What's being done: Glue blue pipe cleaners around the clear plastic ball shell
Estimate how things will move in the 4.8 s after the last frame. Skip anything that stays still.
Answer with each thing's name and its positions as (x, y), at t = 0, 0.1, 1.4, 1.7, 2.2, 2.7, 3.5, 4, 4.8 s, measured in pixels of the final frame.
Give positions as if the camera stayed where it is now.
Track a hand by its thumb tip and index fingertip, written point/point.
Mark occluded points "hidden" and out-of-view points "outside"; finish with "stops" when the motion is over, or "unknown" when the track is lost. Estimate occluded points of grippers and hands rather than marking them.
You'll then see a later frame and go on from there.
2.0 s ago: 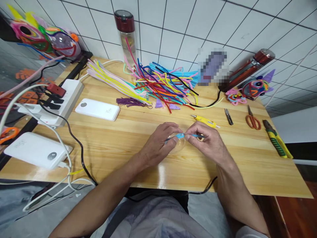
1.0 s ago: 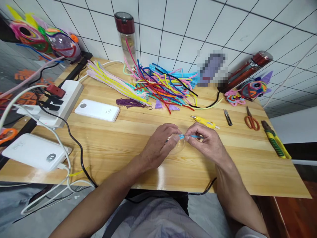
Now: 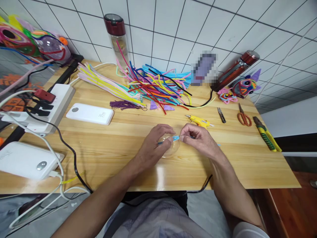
clear plastic ball shell: (170, 144) (170, 144) (169, 144) (168, 144) (163, 144) (166, 142) (164, 140) (162, 139) (165, 137)
blue pipe cleaner: (176, 138) (176, 138) (176, 136) (174, 137) (170, 136) (172, 138) (170, 136) stops
left hand: (170, 138)/(175, 136) (170, 139)/(175, 136) (169, 132)/(173, 133) (170, 129)/(171, 134) (170, 138)/(168, 130) (170, 144)/(175, 131) (169, 139)/(168, 129) (169, 144)/(168, 131) (167, 139)/(166, 130)
right hand: (179, 137)/(182, 139) (179, 137)/(182, 139) (176, 138)/(179, 136) (175, 139)/(178, 137) (172, 138)/(175, 138) (174, 138)/(178, 139) (173, 138)/(177, 138) (173, 138)/(176, 140) (172, 137)/(178, 138)

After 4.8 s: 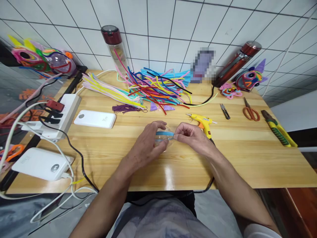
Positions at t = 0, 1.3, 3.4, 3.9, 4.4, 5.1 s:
clear plastic ball shell: (164, 138) (167, 137) (167, 137) (168, 139) (162, 130) (164, 134)
blue pipe cleaner: (169, 134) (172, 131) (186, 131) (185, 135) (182, 113) (186, 116)
yellow hot glue gun: (203, 122) (203, 122) (203, 122) (203, 122) (232, 155) (206, 166)
left hand: (167, 139)/(165, 130) (172, 138)/(167, 124) (167, 131)/(168, 123) (171, 134)/(171, 126) (161, 120)/(160, 118) (164, 123)/(164, 122)
right hand: (172, 137)/(178, 137) (175, 133)/(178, 134) (204, 125)/(204, 127) (198, 125)/(203, 125) (209, 146)/(207, 144) (195, 147)/(190, 142)

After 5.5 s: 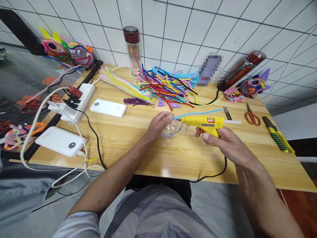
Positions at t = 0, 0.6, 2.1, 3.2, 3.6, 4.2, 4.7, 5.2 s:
clear plastic ball shell: (171, 127) (172, 128) (172, 126) (170, 125) (169, 124) (165, 119) (165, 119) (173, 126)
blue pipe cleaner: (195, 113) (197, 115) (196, 112) (194, 105) (191, 103) (180, 94) (182, 98) (192, 112)
yellow hot glue gun: (206, 124) (206, 123) (211, 125) (212, 125) (211, 126) (213, 122) (213, 120) (215, 117)
left hand: (173, 116)/(173, 118) (174, 116)/(175, 119) (171, 115)/(173, 115) (168, 111)/(170, 113) (167, 110)/(168, 112) (159, 105)/(161, 107) (162, 107)/(162, 108) (173, 118)/(171, 112)
right hand: (199, 135)/(197, 134) (198, 134)/(198, 135) (205, 136)/(205, 138) (204, 135)/(207, 140) (203, 135)/(205, 140) (208, 129)/(210, 134) (211, 123)/(213, 126) (188, 111)/(187, 111)

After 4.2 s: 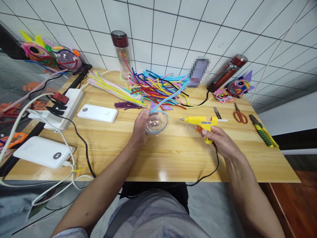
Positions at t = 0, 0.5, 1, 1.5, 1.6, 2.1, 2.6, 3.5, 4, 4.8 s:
clear plastic ball shell: (157, 122) (157, 122) (165, 129) (165, 128) (165, 128) (165, 129) (164, 129) stops
blue pipe cleaner: (170, 97) (173, 101) (182, 115) (173, 122) (174, 122) (173, 122) (171, 122) (168, 121) (167, 120) (163, 120)
left hand: (149, 108)/(153, 111) (153, 110)/(154, 111) (163, 121)/(163, 115) (163, 122)/(163, 115) (163, 123)/(163, 115) (162, 124)/(163, 116) (158, 123)/(161, 115) (154, 122)/(158, 114) (152, 122)/(157, 114) (148, 122)/(155, 114)
right hand: (199, 130)/(201, 135) (203, 123)/(205, 126) (177, 114)/(178, 113) (174, 118)/(178, 121) (174, 118)/(178, 121) (174, 118)/(177, 122) (175, 117)/(179, 121) (173, 117)/(178, 121) (173, 118)/(177, 122) (172, 120)/(172, 123)

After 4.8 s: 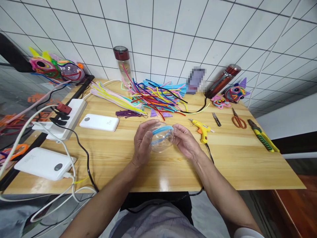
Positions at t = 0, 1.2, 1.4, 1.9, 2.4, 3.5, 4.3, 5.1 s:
clear plastic ball shell: (162, 138) (166, 131) (166, 131) (165, 131) (167, 133) (163, 135) (163, 136) (166, 134)
left hand: (149, 132)/(156, 122) (156, 127)/(160, 118) (156, 127)/(160, 119) (150, 126)/(159, 119) (165, 130)/(162, 120) (168, 133)/(163, 122) (155, 121)/(155, 123) (149, 116)/(146, 128)
right hand: (172, 129)/(173, 130) (176, 124)/(168, 121) (175, 124)/(168, 121) (176, 124)/(168, 122) (172, 125)/(169, 120) (169, 128)/(165, 122) (168, 127)/(164, 122) (172, 126)/(167, 121)

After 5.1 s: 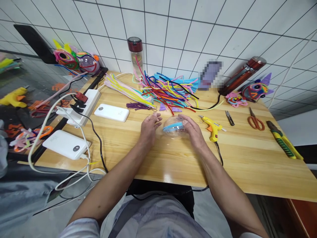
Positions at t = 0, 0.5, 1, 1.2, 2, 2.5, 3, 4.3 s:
clear plastic ball shell: (174, 128) (185, 123) (188, 124) (190, 124) (178, 126) (179, 125) (172, 126) (174, 126)
blue pipe cleaner: (173, 126) (185, 121) (189, 124) (191, 124) (178, 124) (179, 124) (172, 126) (178, 123)
left hand: (159, 109)/(155, 121) (156, 107)/(153, 124) (181, 135)/(181, 120) (182, 135)/(185, 125) (172, 125)/(174, 114) (176, 125)/(176, 115) (179, 129)/(175, 113) (172, 124)/(170, 113)
right hand: (181, 120)/(177, 116) (195, 115)/(185, 113) (197, 112)/(184, 114) (195, 112)/(180, 115) (184, 118)/(177, 111) (185, 117)/(178, 112) (175, 123)/(174, 111) (191, 118)/(190, 108)

